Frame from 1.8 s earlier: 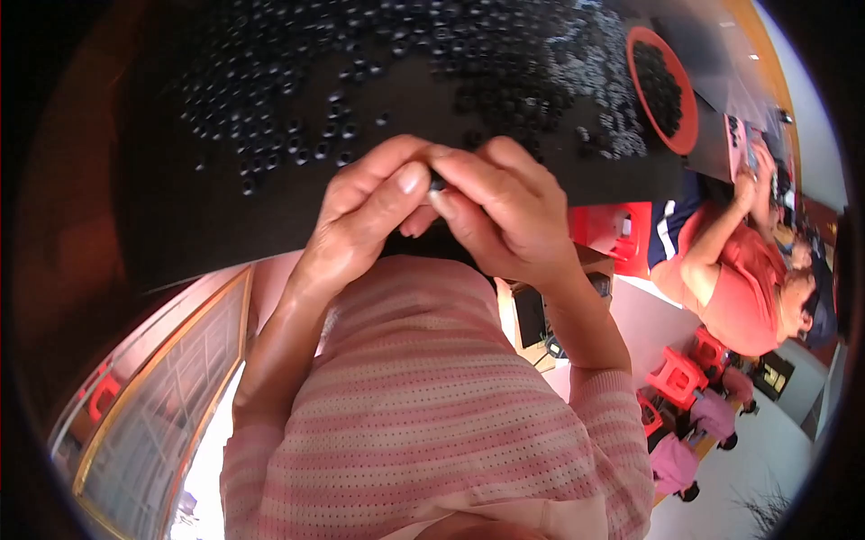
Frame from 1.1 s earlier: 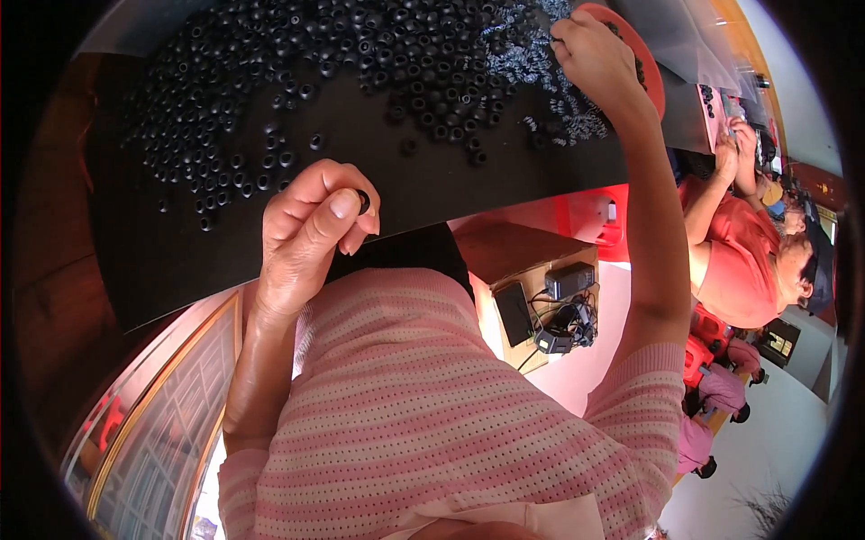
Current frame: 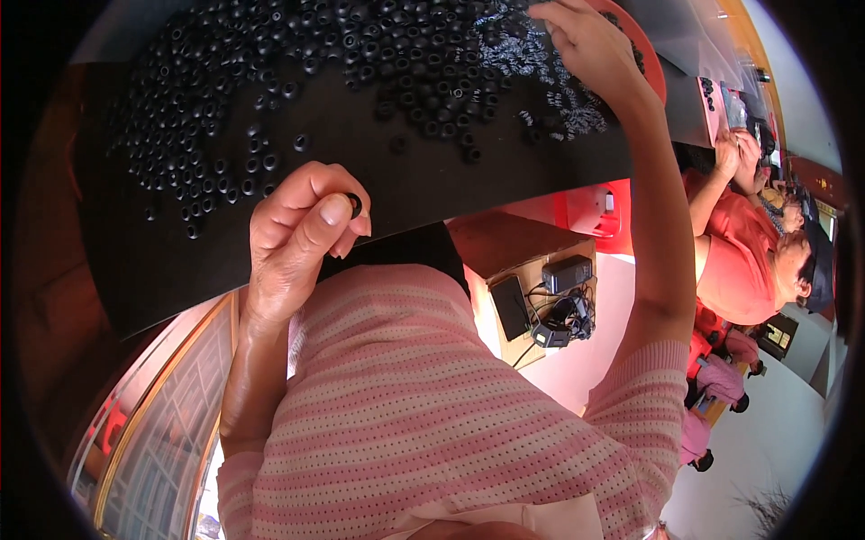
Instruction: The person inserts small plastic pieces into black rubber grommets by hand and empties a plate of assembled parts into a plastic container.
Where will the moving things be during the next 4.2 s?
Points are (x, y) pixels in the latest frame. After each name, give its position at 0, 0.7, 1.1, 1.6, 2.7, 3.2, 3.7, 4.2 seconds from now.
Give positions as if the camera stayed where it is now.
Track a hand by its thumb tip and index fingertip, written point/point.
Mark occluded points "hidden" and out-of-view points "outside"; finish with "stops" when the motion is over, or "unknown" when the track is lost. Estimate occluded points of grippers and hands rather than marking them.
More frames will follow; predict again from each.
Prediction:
black rubber grommet: (353, 205) (356, 204) (357, 202) (356, 203) (335, 188) (330, 188) (353, 193) hidden
small silvery spring: hidden hidden hidden (532, 0) (320, 176) hidden hidden hidden
left hand: (340, 191)/(359, 209) (342, 190)/(360, 208) (344, 190)/(362, 208) (341, 188)/(362, 206) (302, 173)/(344, 178) (300, 172)/(345, 178) (328, 179)/(367, 191) (321, 187)/(348, 203)
right hand: (561, 28)/(543, 15) (569, 20)/(560, 21) (574, 12)/(566, 12) (547, 3)/outside (340, 182)/(325, 172) (345, 192)/(322, 178) (359, 195)/(342, 178) (290, 102)/(299, 89)

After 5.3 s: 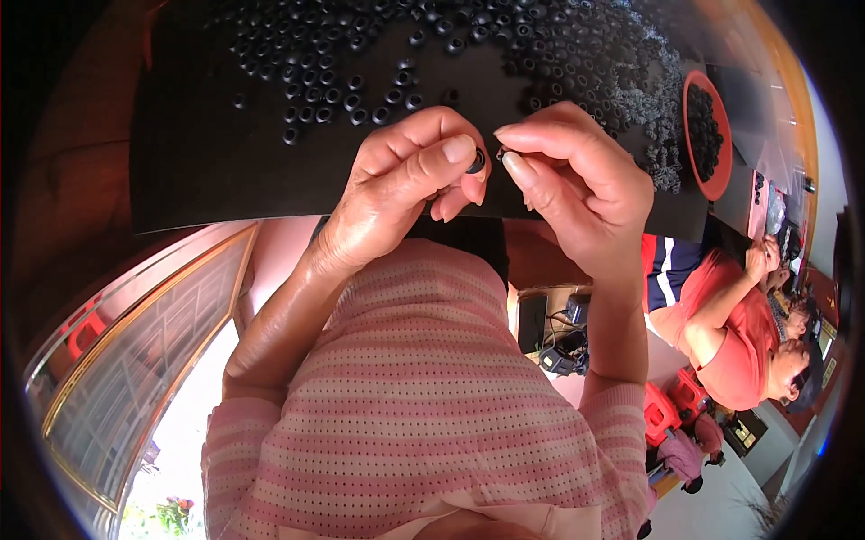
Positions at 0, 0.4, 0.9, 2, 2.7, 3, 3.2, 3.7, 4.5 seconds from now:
black rubber grommet: (476, 161) (473, 170) (476, 177) (479, 182) (478, 193) (471, 196) (463, 199) (476, 199) hidden
small black plastic insert: (501, 153) (485, 166) (485, 176) (490, 183) (492, 196) (481, 210) (472, 215) (478, 210) hidden
left hand: (458, 134)/(484, 157) (459, 142)/(478, 173) (463, 148)/(481, 184) (471, 152)/(484, 191) (472, 166)/(481, 201) (448, 176)/(473, 193) (450, 166)/(451, 209) (469, 166)/(459, 210) (496, 182)/(469, 223)
right hand: (512, 160)/(507, 138) (498, 170)/(495, 160) (502, 176)/(493, 162) (499, 188)/(499, 172) (491, 200)/(502, 182) (473, 218)/(481, 163) (464, 227)/(464, 176) (474, 216)/(476, 176) (489, 233)/(496, 203)

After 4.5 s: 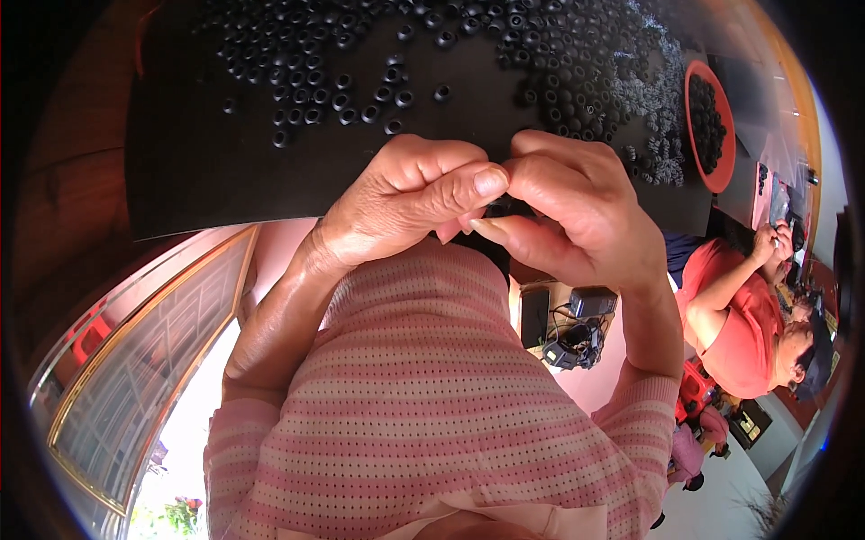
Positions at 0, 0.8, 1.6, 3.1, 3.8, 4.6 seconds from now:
left hand: (501, 173)/(474, 214) (508, 175)/(484, 216) (504, 198)/(480, 225) (485, 151)/(497, 166) (489, 154)/(499, 172) (488, 163)/(500, 180)
right hand: (494, 225)/(501, 194) (497, 221)/(515, 201) (494, 223)/(523, 225) (502, 184)/(517, 163) (489, 171)/(502, 119) (513, 158)/(501, 140)

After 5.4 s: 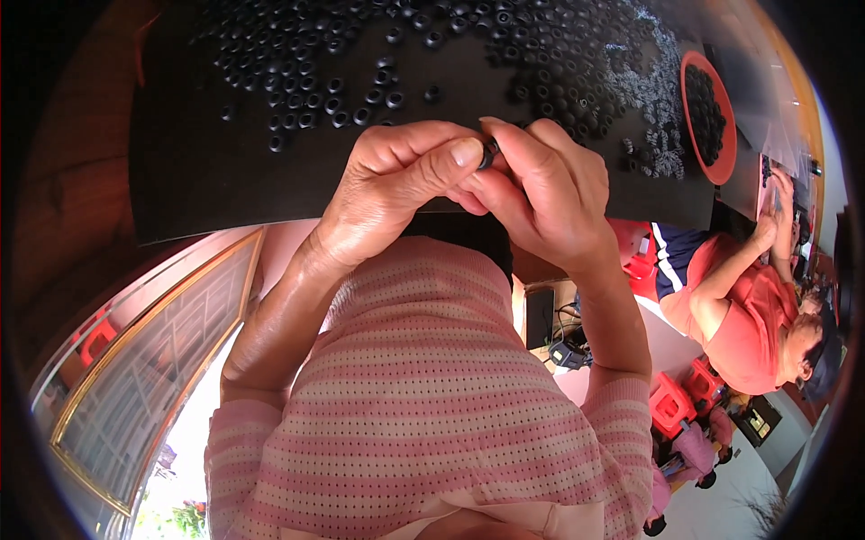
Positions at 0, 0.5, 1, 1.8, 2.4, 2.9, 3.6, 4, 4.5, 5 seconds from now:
black rubber grommet: (487, 153) (489, 165) (493, 160) (468, 173) (468, 178) (482, 201) (485, 159) (480, 157) (474, 154) (469, 151)
left hand: (464, 141)/(493, 151) (474, 155)/(493, 169) (478, 146)/(494, 163) (455, 145)/(477, 178) (461, 143)/(467, 186) (488, 188)/(473, 199) (472, 152)/(494, 159) (466, 145)/(485, 157) (471, 163)/(468, 186) (453, 132)/(479, 156)
right hand: (466, 179)/(490, 128) (470, 179)/(494, 135) (481, 163)/(493, 129) (472, 193)/(476, 157) (489, 185)/(493, 176) (503, 210)/(517, 211) (484, 180)/(506, 150) (472, 169)/(486, 151) (493, 190)/(500, 179) (501, 181)/(518, 150)

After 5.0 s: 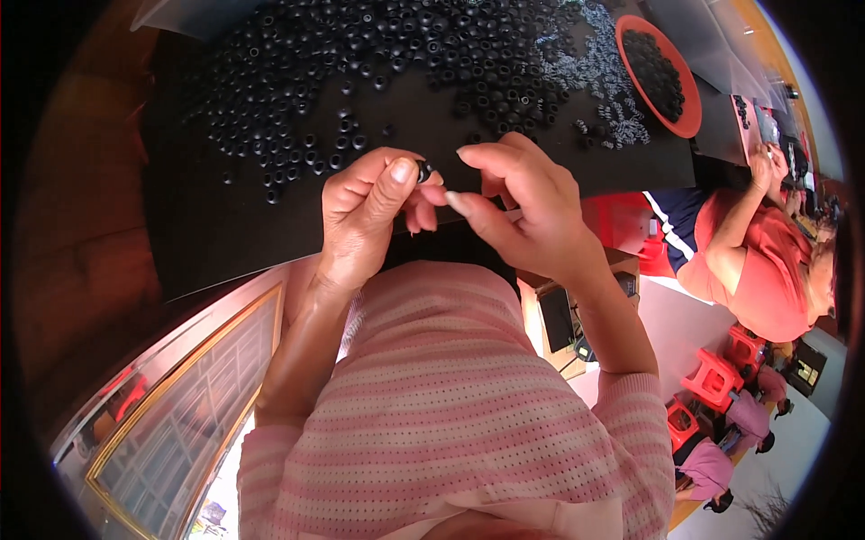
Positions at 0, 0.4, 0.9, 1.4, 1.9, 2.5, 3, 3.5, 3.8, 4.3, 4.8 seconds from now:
black rubber grommet: (422, 171) (551, 122) (656, 97) hidden hidden hidden hidden hidden hidden hidden hidden
black rubber grommet: (388, 131) (388, 131) (388, 131) (388, 131) (388, 131) (388, 131) (388, 131) (388, 131) (388, 131) (436, 149) (448, 167)
left hand: (402, 158)/(435, 174) (392, 162)/(422, 171) (482, 295)/(498, 243) (626, 517)/(653, 499) (644, 452)/(665, 425) (626, 457)/(645, 434) (614, 455)/(630, 433) (596, 471)/(614, 451) (535, 403)/(528, 388) (390, 193)/(419, 192) (436, 161)/(468, 165)
right hand: (457, 189)/(460, 159) (417, 185)/(419, 156) (638, 101)/(657, 87) (439, 186)/(433, 161) (454, 166)/(439, 155) (452, 163)/(437, 154) (450, 163)/(434, 152) (453, 161)/(437, 147) (403, 130)/(402, 105) (433, 159)/(431, 133) (463, 176)/(442, 156)

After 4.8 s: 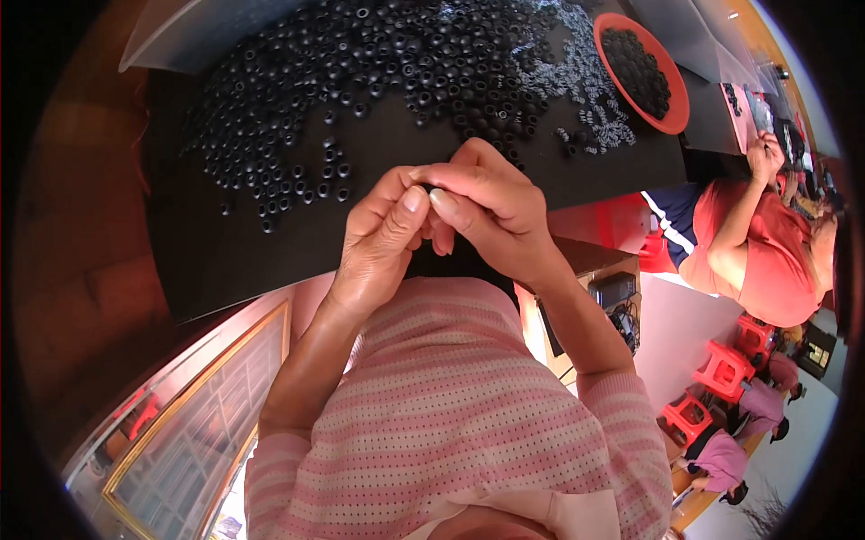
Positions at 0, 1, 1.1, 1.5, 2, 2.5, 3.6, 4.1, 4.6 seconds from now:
black rubber grommet: (426, 189) (451, 195) (452, 194) (453, 195) (453, 195) (452, 195) (449, 194) (425, 170) (422, 173)
small silvery spring: hidden hidden hidden hidden hidden hidden (542, 67) (461, 127) (424, 159)
left hand: (412, 185)/(447, 184) (446, 195)/(458, 191) (448, 196)/(459, 192) (450, 196)/(459, 194) (449, 196)/(458, 194) (449, 197)/(458, 195) (442, 193)/(454, 195) (406, 163)/(434, 165) (401, 168)/(434, 158)
right hand: (440, 197)/(419, 180) (558, 93)/(546, 78) (561, 89)/(549, 73) (564, 83)/(552, 70) (551, 80)/(548, 74) (555, 77)/(545, 68) (554, 72)/(551, 63) (478, 125)/(479, 114) (456, 162)/(441, 149)

